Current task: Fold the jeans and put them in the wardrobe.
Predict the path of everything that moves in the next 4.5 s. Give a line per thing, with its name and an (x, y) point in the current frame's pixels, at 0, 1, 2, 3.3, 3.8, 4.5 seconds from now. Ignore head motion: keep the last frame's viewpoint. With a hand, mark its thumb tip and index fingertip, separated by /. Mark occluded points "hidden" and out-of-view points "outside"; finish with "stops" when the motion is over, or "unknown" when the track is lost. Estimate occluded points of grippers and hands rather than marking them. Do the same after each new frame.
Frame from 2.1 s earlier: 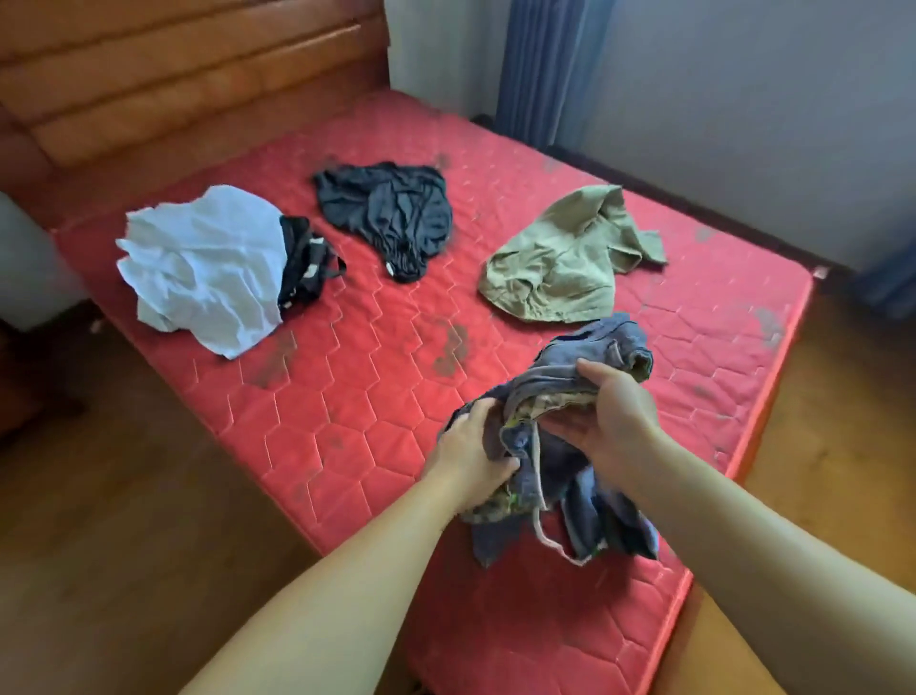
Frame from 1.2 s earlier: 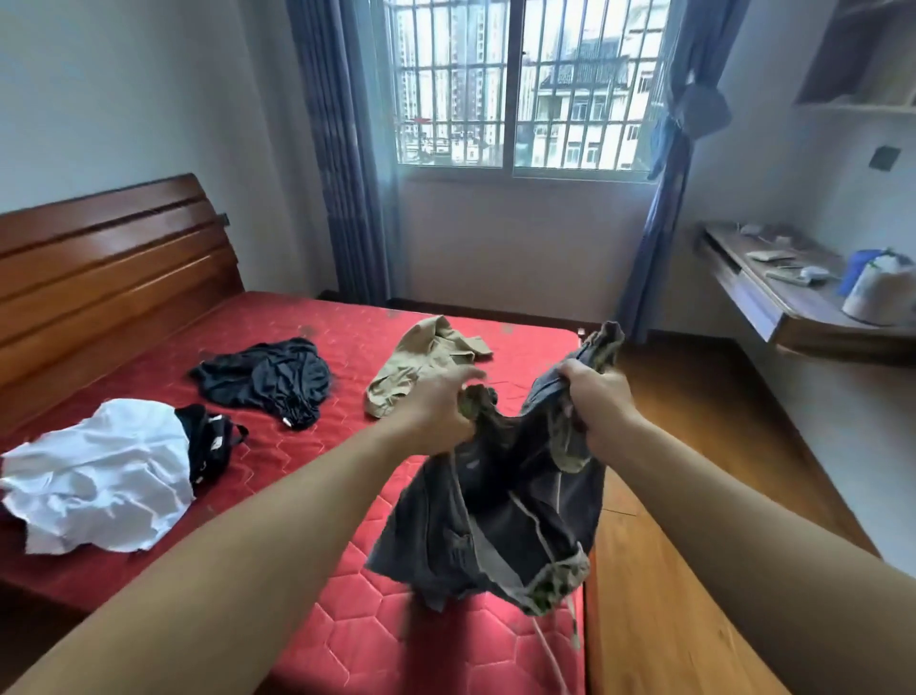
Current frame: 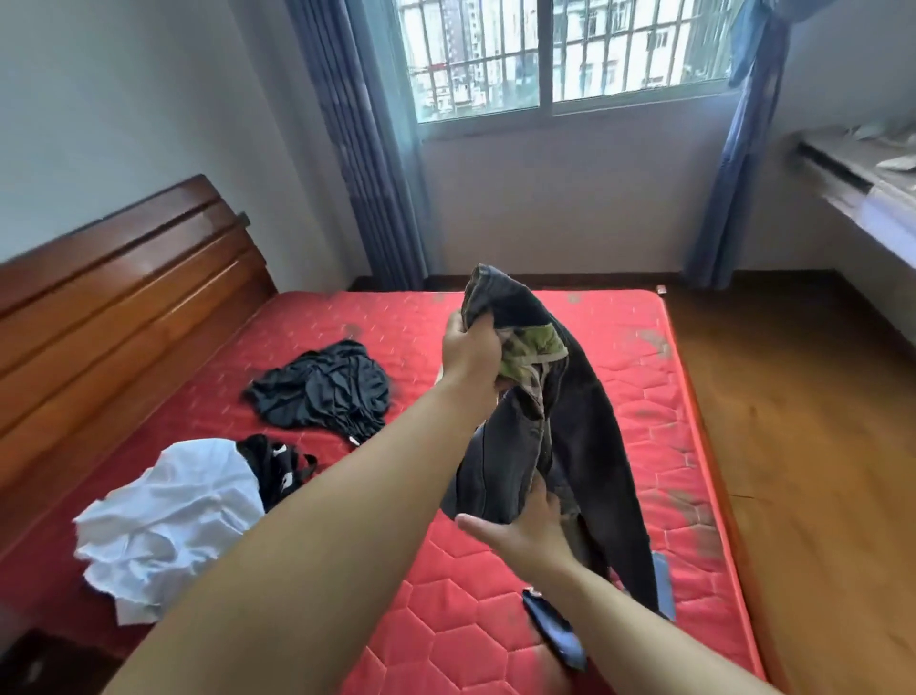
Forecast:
blue jeans with white drawstring: (551, 437) (541, 312) (508, 523) (514, 539) (523, 508) (499, 493)
left hand: (487, 314)/(493, 301) (426, 185)/(443, 181) (432, 599)/(430, 607) (431, 566)/(431, 559) (465, 472)/(467, 465) (445, 446)/(439, 451)
right hand: (455, 523)/(503, 470) (583, 165)/(580, 158) (540, 634)/(539, 625) (471, 533)/(474, 514) (472, 553)/(476, 525) (474, 551)/(475, 524)

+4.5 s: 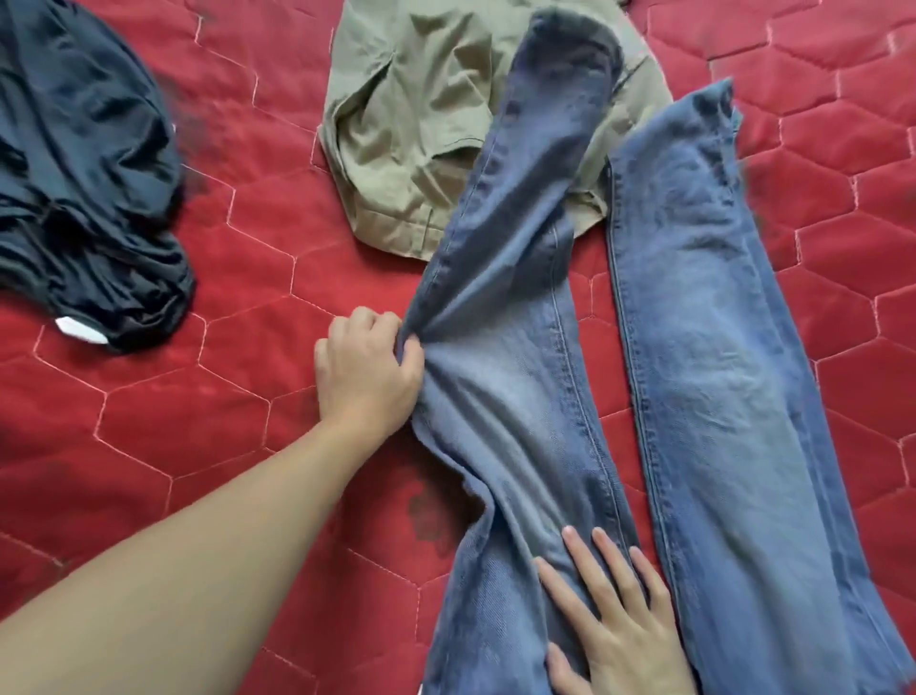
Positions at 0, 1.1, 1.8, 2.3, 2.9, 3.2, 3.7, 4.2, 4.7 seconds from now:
blue jeans with white drawstring: (608, 487) (491, 382) (547, 549) (616, 631) (676, 508) (679, 422) (668, 389) (670, 400) (665, 376)
left hand: (408, 334)/(394, 350) (363, 318)/(373, 327) (388, 370)/(392, 412) (388, 403)/(382, 377) (678, 359)/(655, 289) (665, 297)/(650, 238) (659, 302)/(644, 252) stops
right hand: (547, 640)/(534, 555) outside/(374, 31) (505, 327)/(544, 364) (668, 349)/(667, 368) (734, 290)/(763, 295) (755, 242)/(764, 257) (671, 101)/(674, 115) (726, 92)/(717, 98) (743, 78)/(793, 22)

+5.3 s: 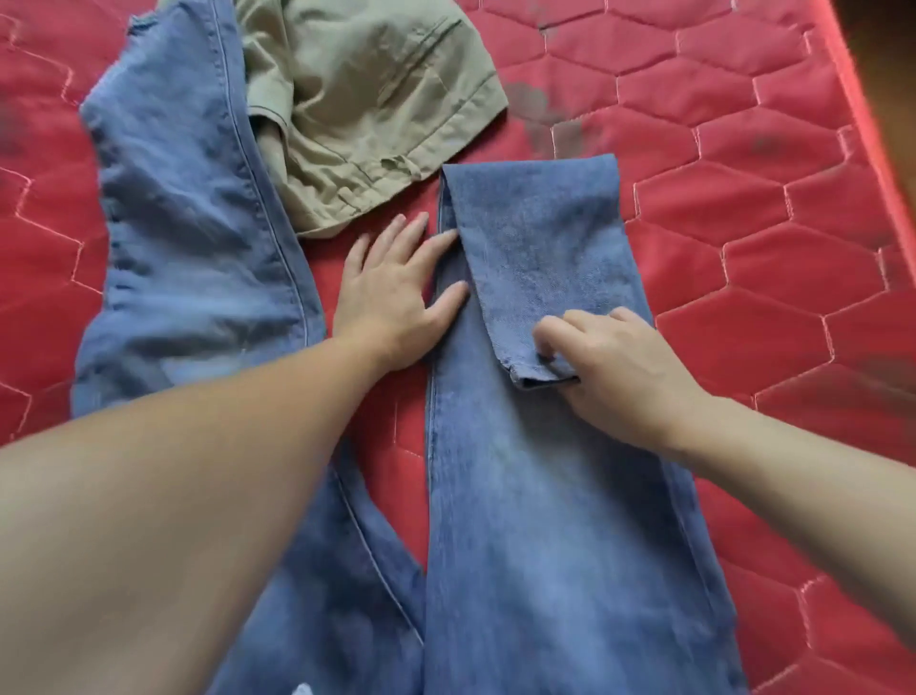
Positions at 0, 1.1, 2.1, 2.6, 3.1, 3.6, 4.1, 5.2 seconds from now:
blue jeans with white drawstring: (472, 530) (420, 670) (304, 564) (260, 447) (312, 600) outside outside outside
left hand: (460, 286)/(448, 229) outside/(473, 588) (182, 404)/(184, 318) (186, 420)/(194, 337) (166, 412)/(175, 336) (104, 529)/(88, 633) outside (156, 614)/(143, 605)
right hand: (576, 375)/(555, 357) outside (240, 289)/(234, 229) (210, 87)/(245, 86) (196, 369)/(174, 371) outside/(274, 665) outside (251, 422)/(290, 419)

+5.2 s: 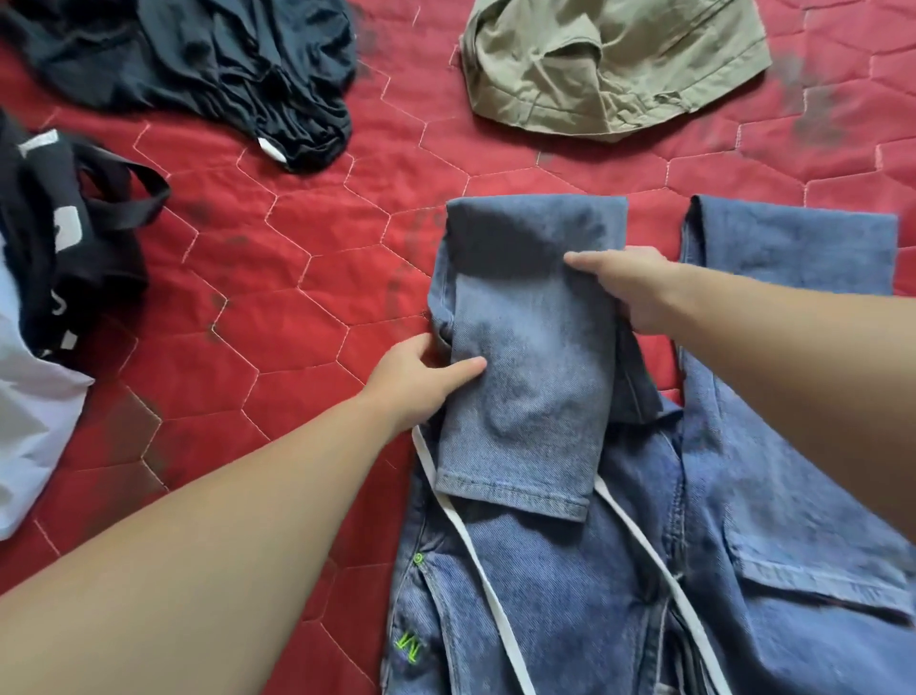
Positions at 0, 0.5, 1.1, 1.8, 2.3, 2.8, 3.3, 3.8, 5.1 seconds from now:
blue jeans with white drawstring: (644, 487) (644, 429) (662, 492) (673, 530) (662, 504) (671, 532) (687, 541) (726, 548) (666, 321)
left hand: (484, 358)/(466, 356) (465, 337)/(441, 359) (475, 405)/(445, 342) (490, 538)/(493, 503) (532, 457)/(534, 438) (537, 558)/(531, 537) outside outside (556, 201)/(557, 184)
right hand: (558, 254)/(572, 264) (567, 246)/(594, 183) (522, 451)/(522, 405) (709, 636)/(689, 609) (748, 570)/(758, 536) (764, 563)/(748, 549) outside outside (757, 215)/(754, 208)

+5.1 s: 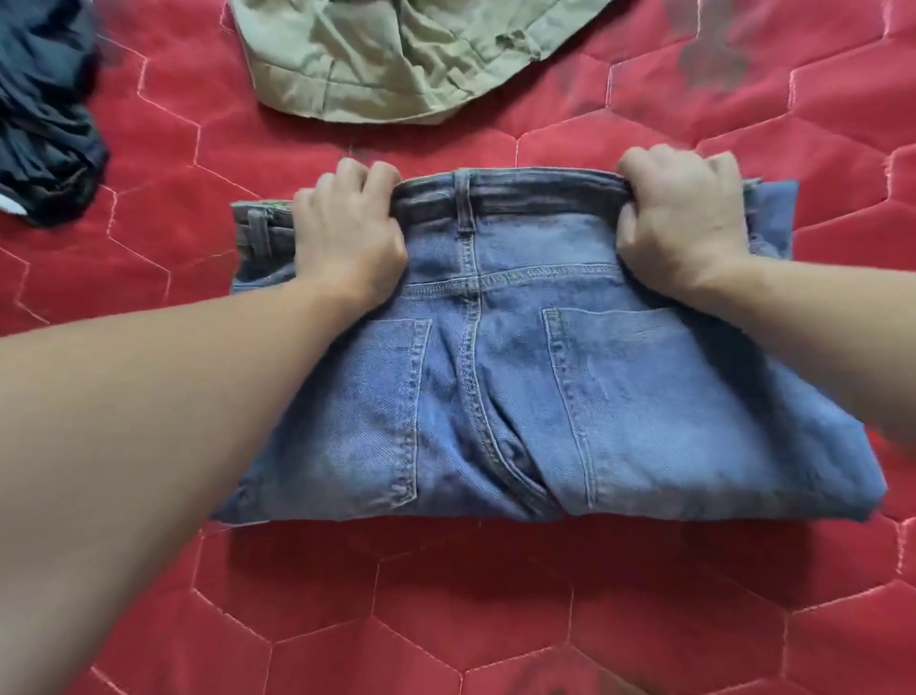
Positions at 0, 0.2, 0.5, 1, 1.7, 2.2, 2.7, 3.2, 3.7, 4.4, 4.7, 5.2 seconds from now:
blue jeans with white drawstring: (537, 351) (535, 349) (534, 344) (517, 367) (501, 388) (345, 380) (346, 367) (324, 423) hidden hidden hidden hidden
left hand: (378, 217)/(382, 189) (382, 221)/(392, 167) (392, 254)/(420, 144) (535, 435)/(516, 354) (665, 477)/(631, 395) (276, 407)/(300, 425) (250, 404)/(226, 392) (276, 498)/(313, 499) unknown
right hand: (633, 201)/(632, 188) (625, 197)/(623, 166) (619, 218)/(616, 153) (617, 423)/(639, 344) (730, 412)/(748, 434) (122, 509)/(191, 466) (411, 396)/(489, 345) (341, 446)/(387, 434) unknown

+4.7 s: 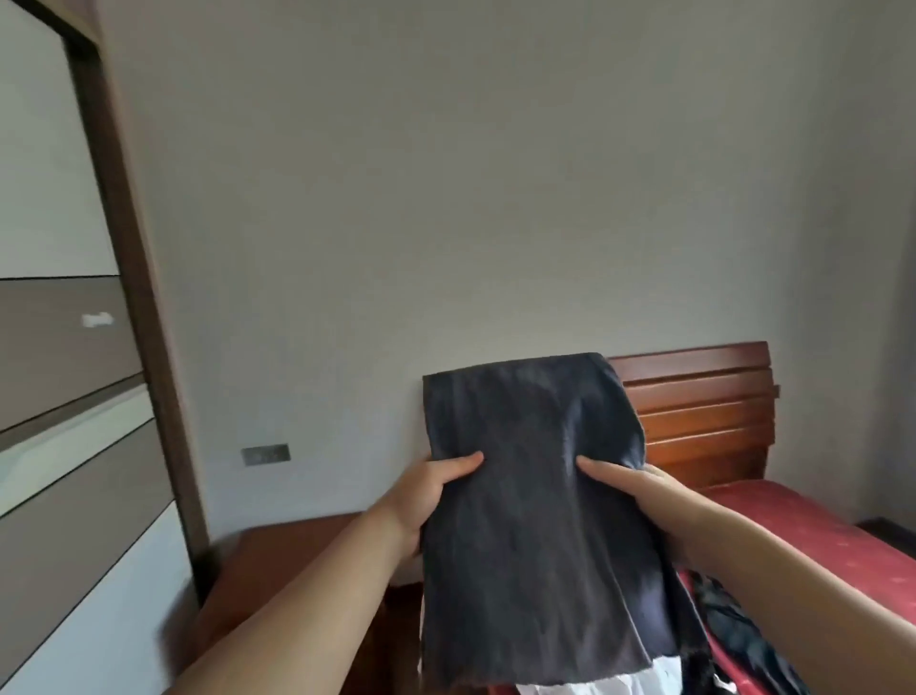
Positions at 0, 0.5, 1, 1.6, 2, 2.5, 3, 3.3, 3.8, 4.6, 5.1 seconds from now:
blue jeans with white drawstring: (541, 519) (275, 489) (259, 436) (225, 390) (232, 375) (232, 367) (224, 366) (219, 367) (215, 369) (184, 388) (148, 405)
white and taupe sliding wardrobe door: (64, 387) (64, 387) (64, 387) (64, 387) (64, 387) outside outside outside outside outside outside
left hand: (492, 461)/(492, 467) (220, 424)/(228, 443) (207, 396)/(206, 414) (181, 363)/(179, 377) (197, 356)/(192, 366) (164, 367)/(164, 364) (146, 384)/(142, 376) (149, 385)/(143, 376) (145, 392)/(133, 380) (93, 421)/(67, 410) (54, 439)/(25, 430)
right hand: (578, 470)/(568, 474) (300, 439)/(313, 442) (274, 399)/(277, 407) (233, 362)/(237, 368) (239, 352)/(240, 359) (240, 348)/(239, 353) (233, 351)/(232, 355) (228, 352)/(225, 355) (225, 352)/(222, 357) (193, 365)/(189, 374) (157, 378)/(153, 383)

